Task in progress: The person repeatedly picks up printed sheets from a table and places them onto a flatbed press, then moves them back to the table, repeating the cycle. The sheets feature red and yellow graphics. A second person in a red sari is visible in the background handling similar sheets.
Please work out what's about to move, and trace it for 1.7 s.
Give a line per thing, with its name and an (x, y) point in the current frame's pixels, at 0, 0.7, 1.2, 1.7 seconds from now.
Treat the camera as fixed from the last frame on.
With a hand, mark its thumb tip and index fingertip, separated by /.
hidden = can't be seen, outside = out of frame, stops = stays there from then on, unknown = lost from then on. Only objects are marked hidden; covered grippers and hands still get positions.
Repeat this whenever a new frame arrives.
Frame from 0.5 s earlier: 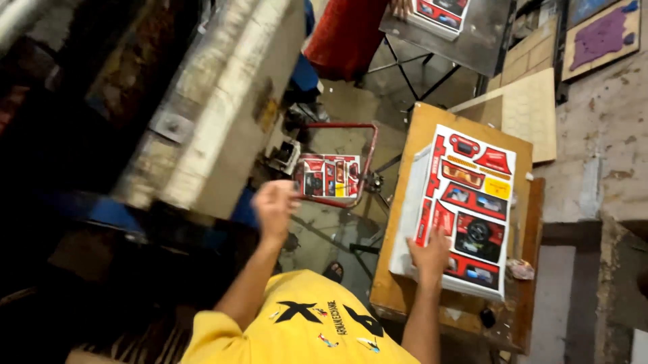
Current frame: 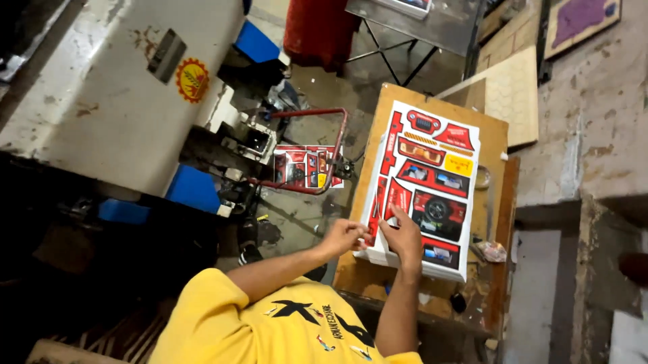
red and yellow printed sheet: (426, 188) (355, 133) (214, 77) (149, 64)
left hand: (363, 227)/(367, 229) (315, 174)/(320, 159) (170, 111)/(174, 117) (129, 131)/(121, 123)
right hand: (379, 220)/(394, 203) (386, 213)/(381, 203) (250, 137)/(256, 123) (310, 160)/(315, 145)

